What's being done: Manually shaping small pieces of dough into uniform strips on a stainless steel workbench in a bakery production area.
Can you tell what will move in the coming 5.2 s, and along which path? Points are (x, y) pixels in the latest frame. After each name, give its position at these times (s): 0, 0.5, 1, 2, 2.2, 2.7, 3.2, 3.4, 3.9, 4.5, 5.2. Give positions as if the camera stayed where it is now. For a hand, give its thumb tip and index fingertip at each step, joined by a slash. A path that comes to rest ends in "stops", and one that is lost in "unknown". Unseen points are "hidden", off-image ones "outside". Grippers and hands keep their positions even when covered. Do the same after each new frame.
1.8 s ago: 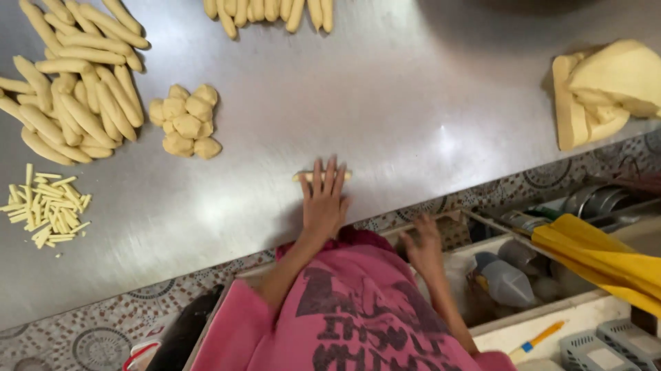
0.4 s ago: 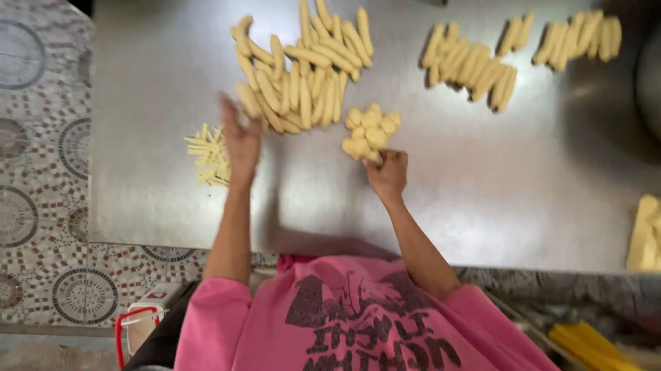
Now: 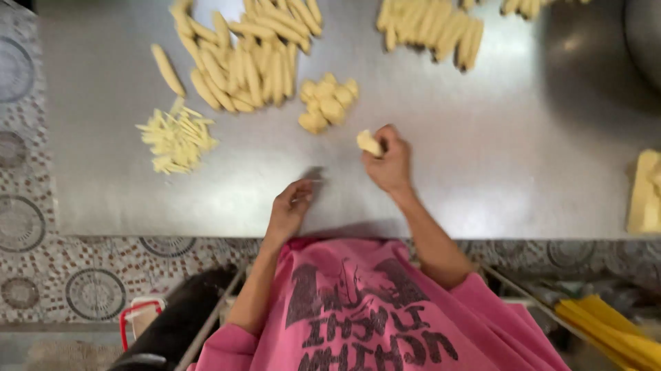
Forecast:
yellow dough piece: (369, 143) (396, 169) (418, 189) (419, 185) (412, 182) (412, 184) (408, 194) (407, 194) (421, 142) (406, 162) (348, 199)
left hand: (309, 196)/(309, 180) (412, 206)/(421, 181) (334, 192)/(341, 176) (418, 187)/(418, 182) (417, 180)/(417, 169) (411, 188)/(409, 181) (412, 195)/(410, 181) (399, 205)/(402, 180) (354, 199)/(352, 186) (418, 168)/(411, 139) (348, 185)/(352, 180)
right hand: (369, 151)/(376, 146) (422, 211)/(423, 181) (401, 213)/(413, 193) (435, 201)/(442, 192) (439, 189)/(442, 178) (421, 190)/(423, 180) (414, 198)/(415, 181) (403, 220)/(414, 196) (391, 125)/(417, 98) (415, 175)/(434, 137) (379, 129)/(386, 109)

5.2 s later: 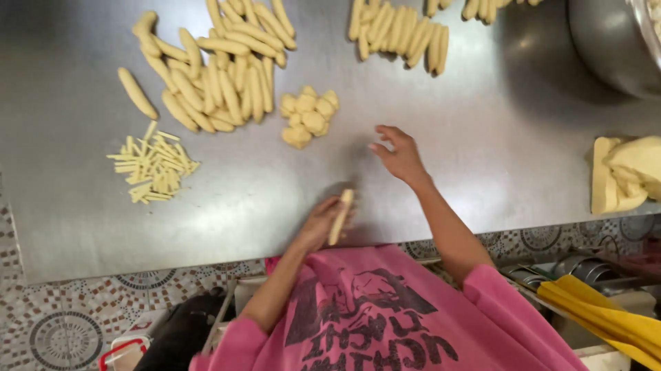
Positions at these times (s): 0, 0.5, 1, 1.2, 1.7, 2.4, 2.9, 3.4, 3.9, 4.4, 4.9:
yellow dough piece: (341, 216) (148, 73) (158, 58) stops
yellow dough piece: hidden (302, 123) (336, 141) (411, 185) (403, 189) (394, 193) (395, 193) (395, 193) (395, 193) (395, 193) (403, 191)
yellow dough piece: hidden hidden hidden hidden hidden hidden (333, 169) (328, 189) (323, 205) stops
thin pale cheese stick: hidden hidden hidden hidden hidden hidden hidden hidden hidden (234, 194) (406, 189)
left hand: (343, 205)/(346, 199) (117, 102)/(73, 79) (306, 207)/(306, 194) (341, 217)/(339, 203) (399, 210)/(405, 183) (347, 180)/(350, 162) (338, 177)/(335, 164) (319, 226)/(323, 200) (225, 197)/(228, 187) (237, 187)/(235, 184) (408, 192)/(410, 183)
right hand: (370, 148)/(375, 128) (303, 136)/(293, 125) (340, 146)/(342, 135) (406, 187)/(418, 178) (406, 211)/(407, 183) (384, 216)/(394, 187) (367, 251)/(377, 234) (331, 228)/(328, 199) (315, 242)/(323, 209) (300, 238)/(312, 208) (432, 212)/(435, 201)

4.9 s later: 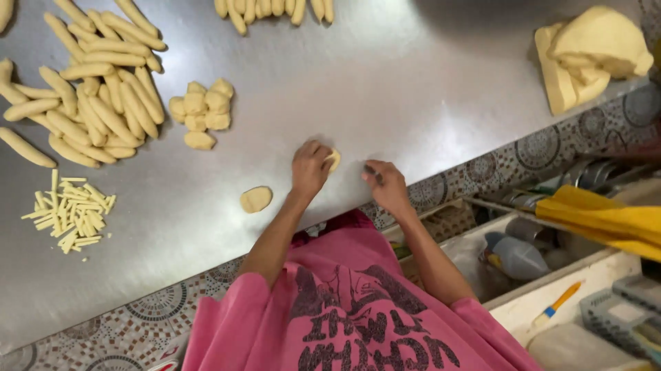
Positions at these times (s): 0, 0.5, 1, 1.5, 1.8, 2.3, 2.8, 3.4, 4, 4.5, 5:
yellow dough piece: (330, 160) (329, 162) (329, 180) (313, 139) (314, 123) (320, 145) (347, 180) (54, 156) (67, 147) stops
yellow dough piece: (256, 199) (256, 199) (256, 199) (256, 199) (256, 199) (256, 199) (256, 199) (237, 204) (233, 204) (249, 192) (246, 202)
left hand: (334, 161)/(330, 151) (325, 166)/(321, 162) (327, 179)/(319, 171) (278, 220)/(276, 206) (279, 217)/(278, 202) (323, 137)/(292, 115) (350, 185)/(350, 175) (30, 167)/(7, 152) (113, 180)/(107, 179) (250, 200)/(241, 185) (243, 208)/(239, 198)
right hand: (363, 173)/(366, 160) (331, 166)/(336, 160) (332, 181)/(329, 168) (282, 139)/(293, 102) (279, 127)/(292, 87) (321, 149)/(317, 106) (378, 170)/(393, 142) (219, 231)/(222, 212) (242, 228)/(250, 210) (259, 199)/(252, 182) (252, 203)/(252, 194)

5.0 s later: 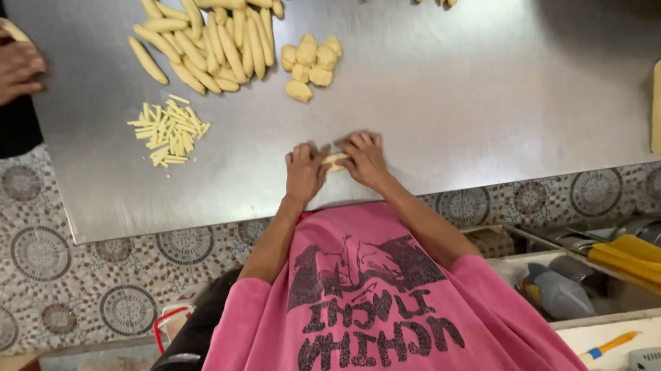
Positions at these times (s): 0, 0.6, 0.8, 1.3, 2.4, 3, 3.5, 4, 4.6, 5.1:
yellow dough piece: (335, 161) (329, 177) (332, 152) (332, 174) (354, 178) (222, 64) (231, 45) stops
yellow dough piece: (299, 91) (299, 91) (299, 91) (299, 91) (299, 91) (299, 91) (299, 91) (333, 108) (378, 136) (373, 147)
left hand: (330, 166)/(328, 156) (320, 188)/(319, 163) (284, 188)/(284, 170) (331, 217)/(321, 179) (353, 187)/(351, 166) (202, 45)/(207, 41) (249, 85)/(247, 68) (338, 109)/(327, 102) (374, 161)/(376, 137) (193, 102)/(195, 97)
right hand: (339, 163)/(342, 155) (325, 196)/(329, 169) (311, 152)/(325, 119) (313, 210)/(325, 177) (385, 151)/(396, 113) (299, 82)/(299, 67) (316, 108)/(318, 105) (425, 180)/(428, 169) (385, 166)/(383, 139) (351, 176)/(369, 144)

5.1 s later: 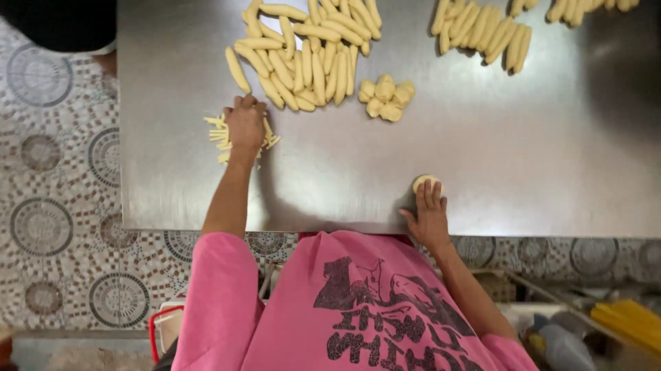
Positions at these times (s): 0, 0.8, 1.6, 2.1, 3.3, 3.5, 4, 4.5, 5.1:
yellow dough piece: (427, 187) (429, 183) (432, 186) hidden hidden (436, 195) (318, 64) hidden hidden
yellow dough piece: hidden hidden hidden hidden hidden hidden (383, 78) (454, 175) (445, 175)
left hand: (262, 117)/(265, 112) (434, 187)/(434, 170) (426, 188)/(426, 177) (405, 203)/(403, 181) (440, 203)/(444, 180) (439, 199)/(437, 190) (324, 50)/(300, 34) (438, 192)/(448, 168) (334, 150)/(333, 145)
right hand: (401, 210)/(423, 183) (442, 187)/(445, 173) (437, 194)/(434, 180) unknown

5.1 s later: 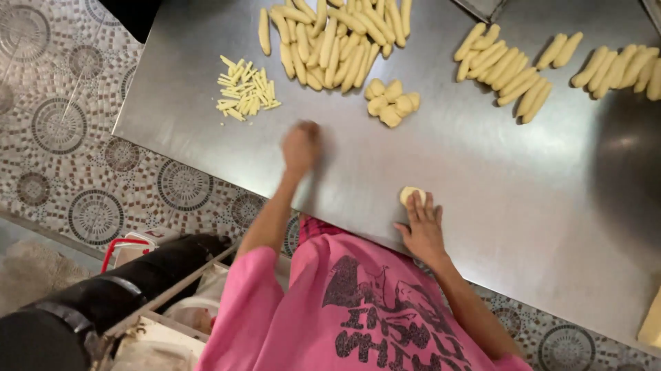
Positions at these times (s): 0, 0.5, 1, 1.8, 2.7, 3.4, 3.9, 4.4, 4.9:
yellow dough piece: (412, 197) (412, 197) (412, 195) (403, 213) (416, 170) (361, 188) (315, 113) stops
yellow dough piece: hidden hidden hidden hidden hidden (373, 89) (387, 116) (428, 205) (432, 210)
thin pale cheese stick: hidden hidden hidden hidden hidden hidden hidden (355, 159) (433, 210)
left hand: (319, 138)/(320, 134) (243, 95)/(246, 91) (410, 194)/(413, 192) (393, 219)/(396, 197) (419, 186)/(411, 153) (369, 179)/(373, 179) (249, 64)/(244, 53) (356, 159)/(352, 155) (431, 210)/(433, 208)
right hand: (397, 224)/(414, 196) (383, 214)/(408, 191) (411, 197)/(418, 186) (391, 229)/(409, 207) (413, 188)/(434, 153) (373, 97)/(370, 84) (381, 127)/(390, 113) (421, 209)/(437, 195) (439, 231)/(458, 215)

